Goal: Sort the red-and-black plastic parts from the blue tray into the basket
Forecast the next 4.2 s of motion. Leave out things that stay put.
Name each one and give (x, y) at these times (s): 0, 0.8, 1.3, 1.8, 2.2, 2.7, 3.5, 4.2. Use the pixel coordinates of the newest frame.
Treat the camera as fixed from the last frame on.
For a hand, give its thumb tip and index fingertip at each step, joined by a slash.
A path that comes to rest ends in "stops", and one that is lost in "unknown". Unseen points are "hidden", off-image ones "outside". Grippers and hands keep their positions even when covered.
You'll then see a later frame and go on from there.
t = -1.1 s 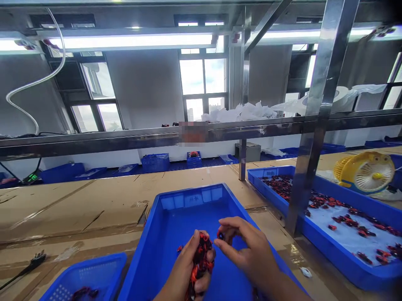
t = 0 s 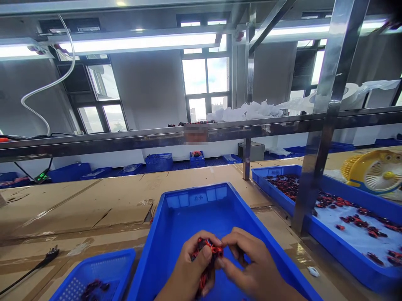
handful of red-and-black plastic parts: (206, 258) (211, 272) (209, 270) (212, 269) (210, 271) (209, 275) (217, 279) (203, 270)
left hand: (211, 244)/(219, 247) (213, 231)/(229, 251) (208, 230)/(223, 253) (213, 233)/(222, 268) (211, 235)/(219, 264) (208, 233)/(219, 267) (210, 240)/(226, 290) (198, 224)/(219, 251)
right hand: (222, 259)/(223, 255) (232, 219)/(230, 235) (218, 262)/(211, 250) (227, 264)/(217, 257) (217, 272)/(214, 261) (215, 272)/(212, 263) (217, 269)/(214, 267) (218, 256)/(214, 245)

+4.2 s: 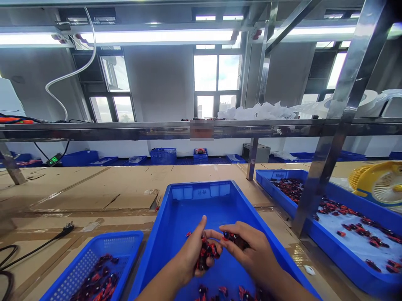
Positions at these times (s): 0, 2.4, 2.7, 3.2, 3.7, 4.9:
handful of red-and-black plastic parts: (207, 252) hidden (206, 238) (220, 253) (223, 261) (215, 248)
right hand: (223, 240)/(219, 231) (208, 202)/(204, 204) (215, 220)/(200, 241) (220, 217)/(203, 239) unknown

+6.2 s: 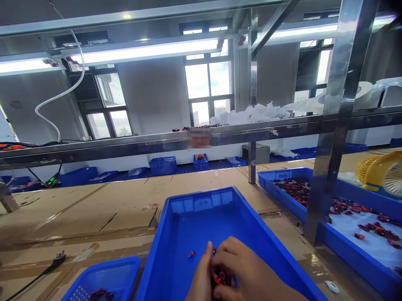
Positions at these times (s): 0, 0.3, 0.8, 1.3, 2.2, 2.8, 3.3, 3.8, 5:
handful of red-and-black plastic parts: (219, 277) (214, 270) (204, 253) (206, 263) (214, 264) (211, 271) (212, 268) (214, 269) (205, 241)
small bunch of red-and-black plastic parts: hidden hidden (228, 231) (227, 255) (229, 262) (239, 240) (234, 257) (228, 277) (244, 220)
left hand: (213, 240)/(224, 267) (216, 248)/(222, 261) (201, 227)/(213, 236) (201, 233)/(221, 232) (212, 235)/(217, 238) (192, 229)/(220, 238) (191, 234)/(219, 234) (185, 240)/(211, 229) (217, 243)/(206, 218)
right hand: (222, 294)/(214, 276) (220, 253)/(214, 239) (226, 235)/(223, 227) (223, 262)/(215, 254) (220, 268)/(209, 253) (232, 226)/(226, 233) (218, 285)/(209, 267) (216, 291)/(209, 276) (246, 216)/(240, 219)

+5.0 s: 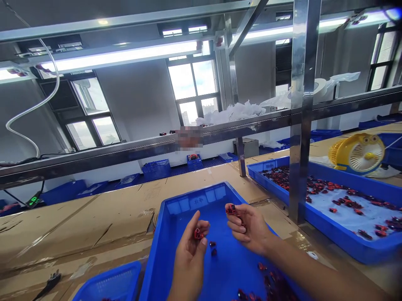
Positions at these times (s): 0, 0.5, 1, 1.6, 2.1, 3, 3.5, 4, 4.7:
handful of red-and-black plastic parts: (199, 234) (198, 252) (200, 265) (204, 268) (207, 247) (199, 236) hidden hidden hidden
small bunch of red-and-black plastic parts: (232, 211) (231, 229) (234, 242) (233, 250) (234, 253) (229, 236) (165, 267) hidden hidden
red-and-black plastic part: hidden hidden hidden hidden hidden hidden hidden (205, 263) (213, 274)
left hand: (208, 234)/(198, 214) (209, 251)/(193, 226) (212, 257)/(200, 238) (216, 261)/(209, 251) (219, 252)/(216, 239) (211, 233)/(212, 233) unknown
right hand: (233, 206)/(228, 210) (225, 221)/(217, 222) (222, 231)/(216, 237) (218, 240)/(216, 246) (219, 239)/(229, 256) (228, 225)/(229, 237) (148, 254)/(149, 269) (160, 261)/(155, 248) (221, 281)/(210, 267)

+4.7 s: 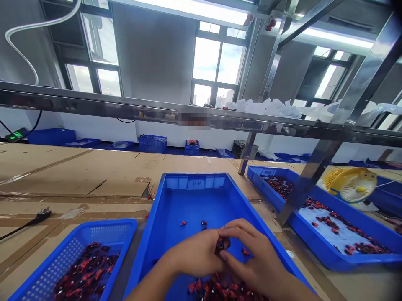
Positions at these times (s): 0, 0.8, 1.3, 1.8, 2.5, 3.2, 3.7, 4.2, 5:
red-and-black plastic part: (221, 245) (380, 196) hidden hidden hidden hidden hidden hidden hidden
handful of red-and-black plastic parts: hidden hidden hidden (252, 286) (216, 236) (228, 234) (226, 239) (219, 230) (219, 231)
right hand: (227, 252)/(221, 239) (363, 196)/(365, 192) (241, 211)/(240, 211) (214, 230)/(218, 237) (232, 224)/(228, 217) (238, 224)/(235, 219) (240, 224)/(240, 220) (248, 212)/(241, 210) (229, 234)/(223, 223)

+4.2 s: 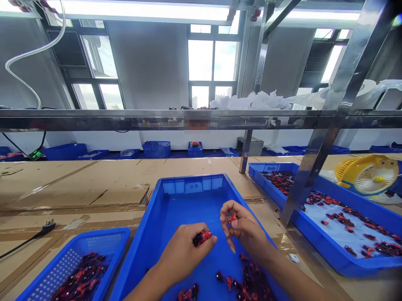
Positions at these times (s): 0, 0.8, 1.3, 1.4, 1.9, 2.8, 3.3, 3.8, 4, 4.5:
handful of red-and-black plastic parts: (202, 238) (203, 239) (195, 230) (194, 229) (193, 230) (203, 251) (204, 242) (204, 235) (198, 245) (200, 242)
red-and-black plastic part: hidden hidden (214, 227) (214, 227) (214, 229) (224, 248) (237, 238) hidden hidden hidden
left hand: (216, 237)/(206, 248) (204, 243)/(206, 244) (211, 232)/(207, 230) (210, 230)/(206, 226) (212, 232)/(209, 224) (222, 260)/(221, 229) unknown
right hand: (230, 218)/(224, 216) (212, 242)/(206, 230) (215, 235)/(212, 223) (215, 234)/(212, 223) (217, 234)/(212, 227) (232, 252)/(220, 245) (243, 242)/(240, 239) (323, 189)/(322, 192) (241, 217)/(242, 211) (211, 239)/(208, 229)

